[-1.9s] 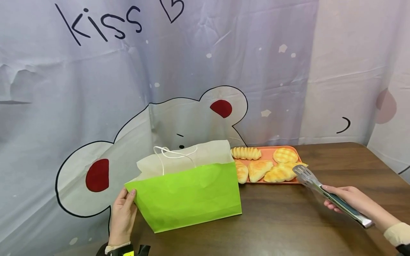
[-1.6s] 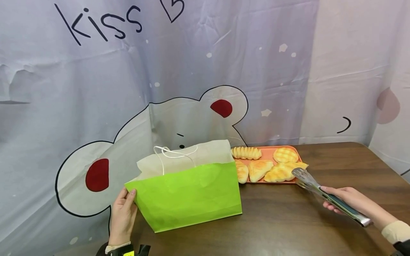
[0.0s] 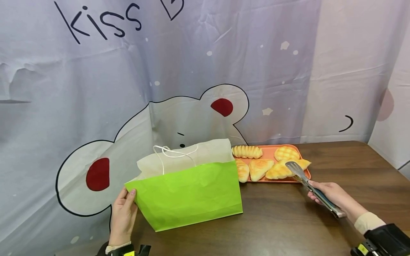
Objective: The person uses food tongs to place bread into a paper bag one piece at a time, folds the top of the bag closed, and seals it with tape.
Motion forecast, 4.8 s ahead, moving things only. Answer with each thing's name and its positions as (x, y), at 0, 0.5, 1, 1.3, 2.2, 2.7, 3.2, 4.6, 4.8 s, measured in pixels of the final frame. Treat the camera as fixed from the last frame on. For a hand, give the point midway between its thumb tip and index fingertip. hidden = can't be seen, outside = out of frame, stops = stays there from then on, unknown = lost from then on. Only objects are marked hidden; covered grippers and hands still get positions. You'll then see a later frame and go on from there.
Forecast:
metal food tongs: (315, 190) (317, 181) (298, 164) (285, 155) (267, 150) (256, 160) (254, 161) (282, 165) (290, 167)
long braided bread: (286, 169) (287, 158) (267, 141) (253, 131) (234, 122) (224, 134) (219, 137) hidden hidden
right hand: (312, 188) (312, 179) (295, 162) (282, 152) (265, 151) (256, 163) (254, 167) (280, 164) (288, 166)

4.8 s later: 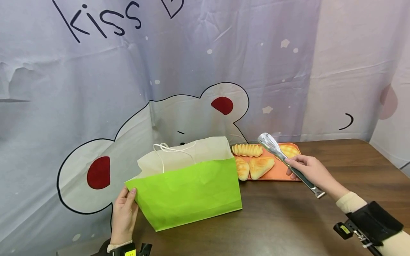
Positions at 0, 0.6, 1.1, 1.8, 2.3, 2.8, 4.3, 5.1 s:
metal food tongs: (290, 165) (303, 182) (304, 186) (290, 182) (288, 183) (289, 177) (269, 155) (258, 165)
triangular bread: (260, 167) (260, 167) (260, 167) (260, 167) (259, 166) (260, 157) (227, 121) (214, 133)
right hand: (289, 164) (299, 181) (300, 186) (285, 182) (284, 183) (286, 177) (266, 155) (255, 168)

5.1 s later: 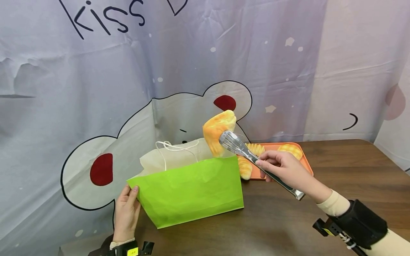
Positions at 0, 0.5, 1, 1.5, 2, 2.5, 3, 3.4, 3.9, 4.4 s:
metal food tongs: (261, 164) (261, 164) (266, 164) (277, 166) (285, 171) (289, 176) (292, 180) (285, 181) (274, 180) (271, 182)
right hand: (258, 167) (259, 167) (263, 164) (274, 166) (283, 171) (286, 176) (288, 180) (282, 180) (271, 180) (268, 181)

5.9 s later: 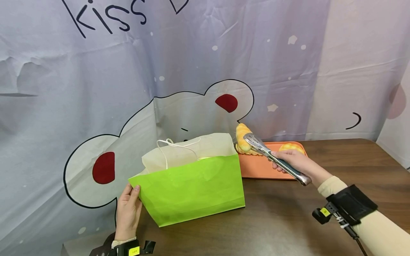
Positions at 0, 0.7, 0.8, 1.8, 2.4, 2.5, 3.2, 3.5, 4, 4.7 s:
metal food tongs: (277, 159) (263, 152) (263, 153) (260, 158) (287, 161) (295, 163) (321, 175) (323, 180) (319, 177) (313, 172)
striped croissant-shaped bread: (244, 138) (228, 120) (226, 122) hidden hidden hidden hidden hidden hidden hidden
right hand: (274, 158) (261, 151) (260, 153) (259, 160) (286, 159) (293, 160) (318, 173) (320, 178) (317, 177) (311, 171)

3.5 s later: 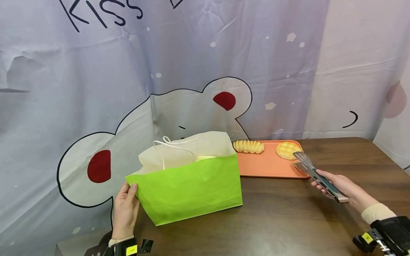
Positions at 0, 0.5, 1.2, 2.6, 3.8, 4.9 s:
metal food tongs: (320, 178) (316, 176) (310, 171) hidden (308, 166) (298, 158)
round crosshatched bun: (288, 150) (288, 150) (288, 150) hidden (284, 138) (267, 125)
right hand: (318, 177) (314, 175) (308, 170) unknown

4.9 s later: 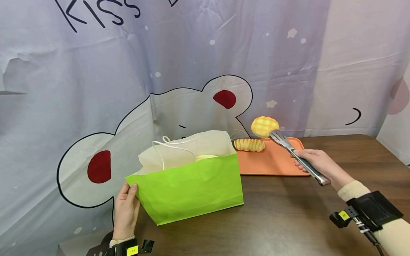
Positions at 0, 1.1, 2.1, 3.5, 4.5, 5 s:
metal food tongs: (299, 158) (279, 158) (271, 163) (268, 167) (288, 162) (293, 166)
round crosshatched bun: (265, 127) (235, 121) (220, 124) hidden hidden hidden
right hand: (295, 155) (275, 156) (270, 164) (268, 170) (286, 162) (290, 165)

